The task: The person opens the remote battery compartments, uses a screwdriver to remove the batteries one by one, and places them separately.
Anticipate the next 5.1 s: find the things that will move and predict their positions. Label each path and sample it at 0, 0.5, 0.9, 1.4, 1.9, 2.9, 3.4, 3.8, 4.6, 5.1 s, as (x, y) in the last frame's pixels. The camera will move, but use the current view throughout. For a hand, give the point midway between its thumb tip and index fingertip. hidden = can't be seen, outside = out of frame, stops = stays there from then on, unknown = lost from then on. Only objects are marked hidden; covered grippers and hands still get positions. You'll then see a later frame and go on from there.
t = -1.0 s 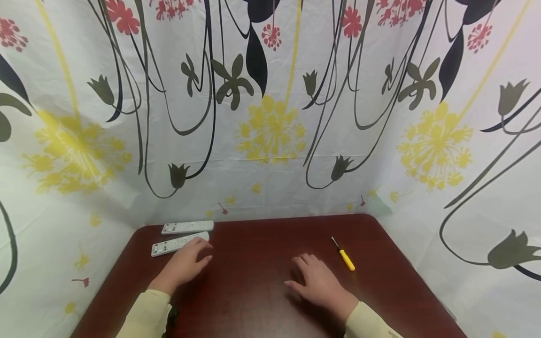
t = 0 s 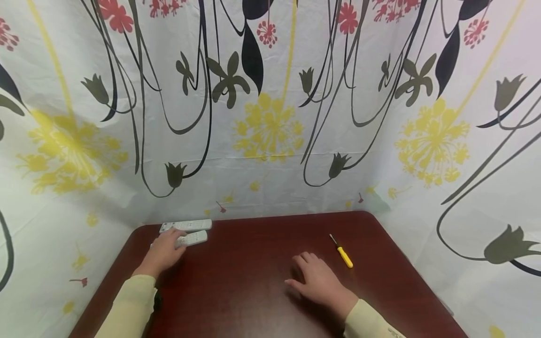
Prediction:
white remote control: (182, 241) (182, 241) (181, 241) (182, 240) (182, 240) (182, 241) (184, 243) (186, 241) (200, 239) (209, 238)
left hand: (190, 241) (187, 240) (186, 239) (188, 240) (187, 240) (186, 243) (189, 245) (192, 245) (205, 240) (215, 240)
right hand: (293, 272) (293, 272) (294, 275) (295, 277) (297, 277) (298, 282) (298, 281) (298, 281) stops

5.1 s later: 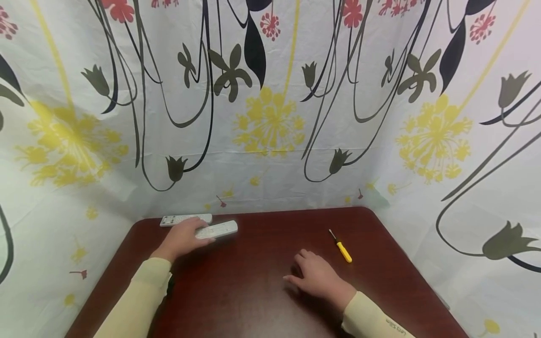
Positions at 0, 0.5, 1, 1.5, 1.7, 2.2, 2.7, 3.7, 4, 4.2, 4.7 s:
white remote control: (211, 232) (225, 235) (242, 242) (254, 248) (258, 249) (262, 250) (265, 251) stops
left hand: (216, 234) (231, 239) (247, 247) (258, 252) (261, 253) (265, 254) (268, 256) stops
right hand: (294, 273) (291, 268) (286, 259) (280, 254) (279, 253) (278, 254) stops

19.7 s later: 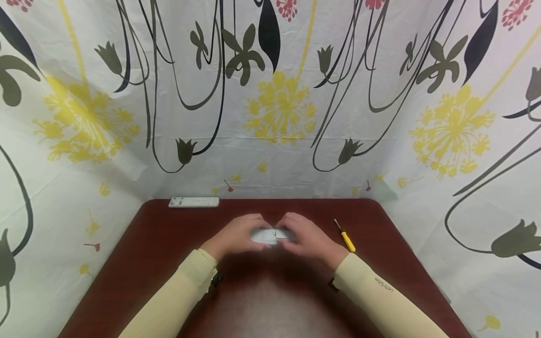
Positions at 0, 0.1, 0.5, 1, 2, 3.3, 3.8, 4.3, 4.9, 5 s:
white battery cover: (285, 232) (285, 232) (286, 233) (286, 233) (293, 219) (322, 199) stops
right hand: (281, 236) (282, 236) (281, 237) (280, 236) (295, 220) (327, 202) stops

